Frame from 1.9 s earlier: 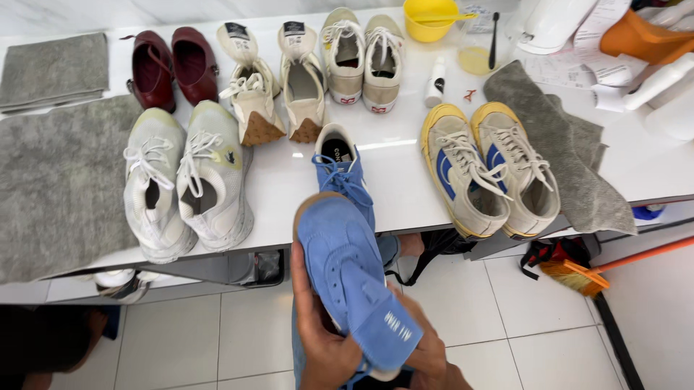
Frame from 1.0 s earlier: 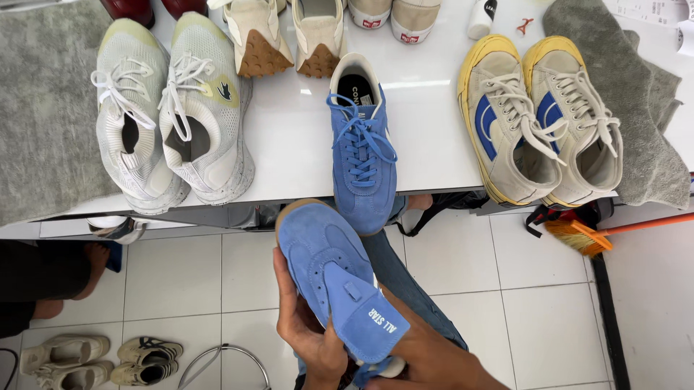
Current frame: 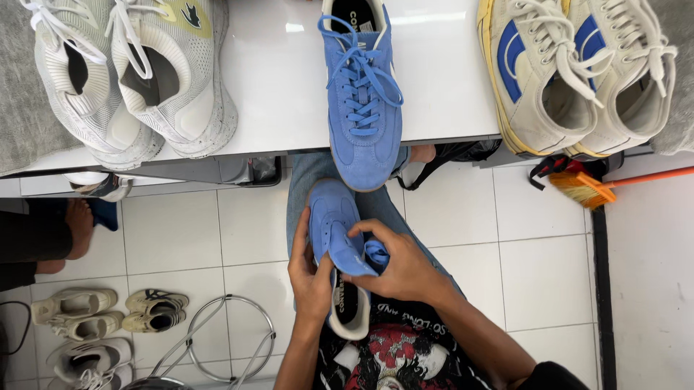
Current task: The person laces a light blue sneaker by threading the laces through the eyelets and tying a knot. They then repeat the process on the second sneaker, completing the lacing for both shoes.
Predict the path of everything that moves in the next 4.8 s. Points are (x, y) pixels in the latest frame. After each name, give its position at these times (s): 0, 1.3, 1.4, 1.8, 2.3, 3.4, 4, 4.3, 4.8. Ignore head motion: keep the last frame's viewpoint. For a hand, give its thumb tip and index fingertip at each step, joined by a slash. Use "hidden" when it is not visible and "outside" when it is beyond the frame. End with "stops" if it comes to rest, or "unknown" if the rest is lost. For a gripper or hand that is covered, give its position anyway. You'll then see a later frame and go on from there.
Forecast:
light blue shoelace: (375, 252) (365, 279) (372, 270) (361, 240) (361, 220) (376, 238) (380, 223) (376, 236) (360, 230)
left hand: (332, 252)/(306, 215) (334, 277)/(357, 250) (342, 282)/(357, 249) (347, 260)/(344, 244) (260, 250)/(273, 258) (368, 253)/(376, 241) (348, 247)/(351, 239) (352, 245)/(355, 238) (351, 238)/(353, 235)
right hand: (347, 290)/(350, 242) (362, 290)/(349, 277) (370, 284)/(346, 273) (381, 248)/(364, 236) (451, 190)/(441, 208) (402, 252)/(375, 212) (415, 218)/(412, 220) (399, 235)/(388, 218) (365, 241)/(359, 225)

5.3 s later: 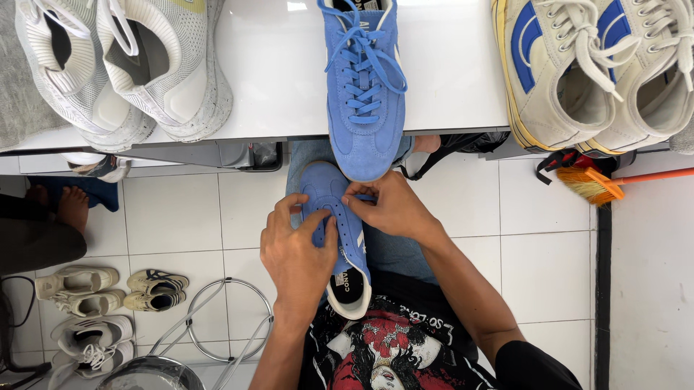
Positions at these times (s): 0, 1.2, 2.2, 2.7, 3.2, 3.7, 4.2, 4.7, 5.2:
light blue shoelace: (361, 198) (364, 198) (358, 205) hidden hidden hidden hidden hidden (351, 211)
left hand: (328, 224)/(327, 220) (364, 248)/(340, 213) (379, 260)/(346, 216) (352, 271)/(347, 248) (339, 265)/(348, 247) (336, 218)/(335, 214) (329, 212)/(335, 213) (331, 215)/(333, 221) (330, 224)/(330, 224)
right hand: (346, 204)/(342, 205) (351, 204)/(348, 209) (349, 209)/(347, 212) (345, 224)/(343, 210) (349, 229)/(344, 208) (353, 215)/(344, 204) (355, 213)/(342, 204) (349, 221)/(343, 209) (343, 225)/(341, 212)

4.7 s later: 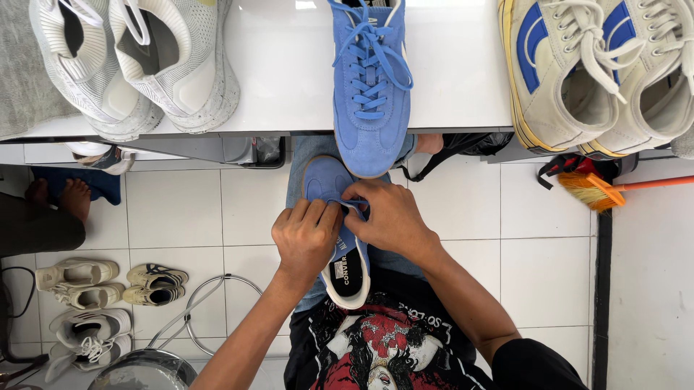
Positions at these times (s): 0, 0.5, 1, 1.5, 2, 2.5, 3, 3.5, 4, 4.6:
light blue suede sneaker: (340, 231) (340, 235) (343, 242) (350, 241) (348, 241) (347, 237) (352, 242) (359, 231) (348, 233) (351, 226)
light blue shoelace: hidden (353, 206) (363, 215) (373, 218) (358, 216) (372, 214) (376, 215) (384, 202) (364, 264) (380, 276)
left hand: (333, 209)/(336, 216) (333, 218)/(333, 218) (345, 233)/(344, 232) (346, 220)/(347, 221) (349, 238)/(348, 239) (340, 273)/(332, 260) (339, 221)/(341, 212) (365, 278)/(347, 294) (364, 385)/outside (397, 319)/(378, 258)
right hand: (351, 215)/(346, 204) (346, 220)/(344, 207) (360, 232)/(358, 219) (360, 231)/(362, 226) (366, 228)/(369, 223) (364, 226)/(368, 222) (360, 227)/(364, 222) (381, 215)/(384, 211) (366, 217)/(369, 213) (375, 212)/(374, 214)

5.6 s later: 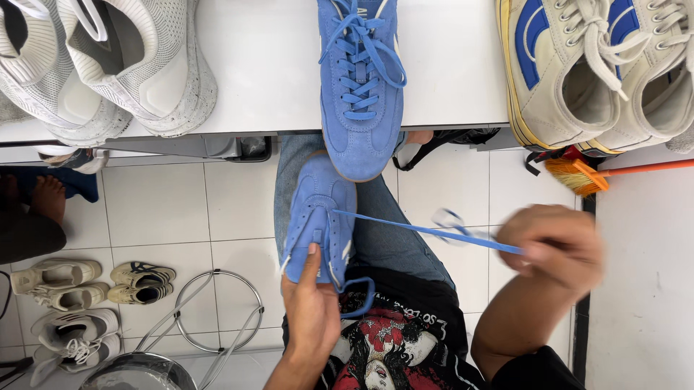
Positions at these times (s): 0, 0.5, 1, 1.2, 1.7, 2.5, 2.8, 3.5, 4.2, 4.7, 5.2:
light blue suede sneaker: (320, 230) (271, 216) (230, 225) (218, 242) (271, 249) (64, 259) (179, 240) (326, 249) (338, 249) (340, 241) (337, 241)
light blue shoelace: (428, 231) (419, 214) (413, 205) (315, 213) (337, 250) (360, 230) (402, 222) (374, 234) (407, 209) (373, 227) (367, 228)
left hand: (314, 253)/(312, 232) (269, 245)/(267, 226) (235, 255)/(221, 243) (244, 288)/(209, 284) (285, 299)/(246, 289) (91, 323)/(65, 317) (188, 298)/(160, 307) (336, 294)/(316, 276) (351, 264)/(354, 254) (353, 248)/(351, 232) (359, 240)/(346, 226)

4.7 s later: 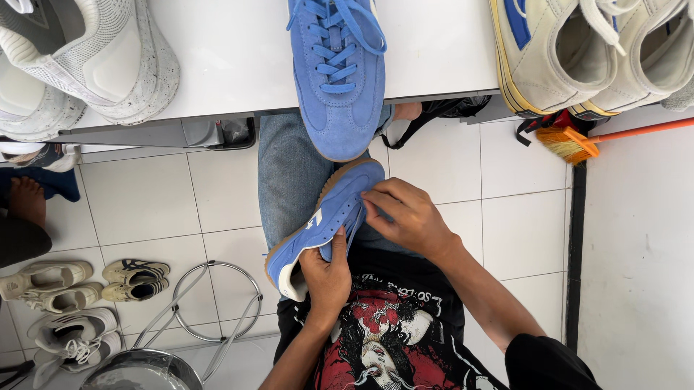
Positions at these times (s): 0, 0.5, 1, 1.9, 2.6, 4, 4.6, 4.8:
light blue shoelace: (358, 211) (352, 213) (347, 215) (350, 212) hidden hidden (327, 265) (326, 267)
left hand: (339, 234)/(337, 218) (345, 225)/(332, 212) (342, 203)/(328, 202) (339, 208)/(324, 194) (334, 207)/(331, 198) (367, 233)/(352, 204) (334, 185)/(348, 177) (362, 192)/(369, 176)
right hand: (366, 204)/(363, 204) (356, 202)/(350, 201) (350, 200)/(346, 189) (352, 201)/(349, 200) (347, 200)/(353, 210) (358, 216)/(351, 213) (345, 234)/(338, 233) (344, 230)/(338, 231)

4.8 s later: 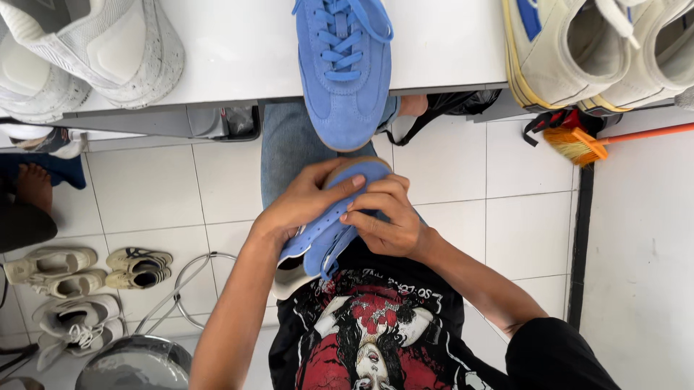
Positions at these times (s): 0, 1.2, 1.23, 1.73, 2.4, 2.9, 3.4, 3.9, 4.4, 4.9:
light blue suede sneaker: (327, 227) (333, 221) (333, 220) (331, 214) (363, 198) (361, 196) (352, 214) (337, 240) (298, 261) hidden
light blue shoelace: (331, 260) (368, 175) (368, 175) (350, 194) (504, 320) hidden (433, 323) (363, 234) (342, 267) (339, 120)
left hand: (369, 186)/(376, 170) (349, 159)/(341, 154) (349, 160)/(341, 154) (331, 145)/(329, 141) (360, 143)/(357, 139) (354, 145)/(354, 133) (333, 158)/(336, 161) (315, 198)/(309, 185) (198, 384)/(175, 195) unknown
right hand: (350, 223)/(344, 224) (345, 197)/(344, 194) (345, 198)/(344, 197) (348, 239)/(363, 255) outside unknown

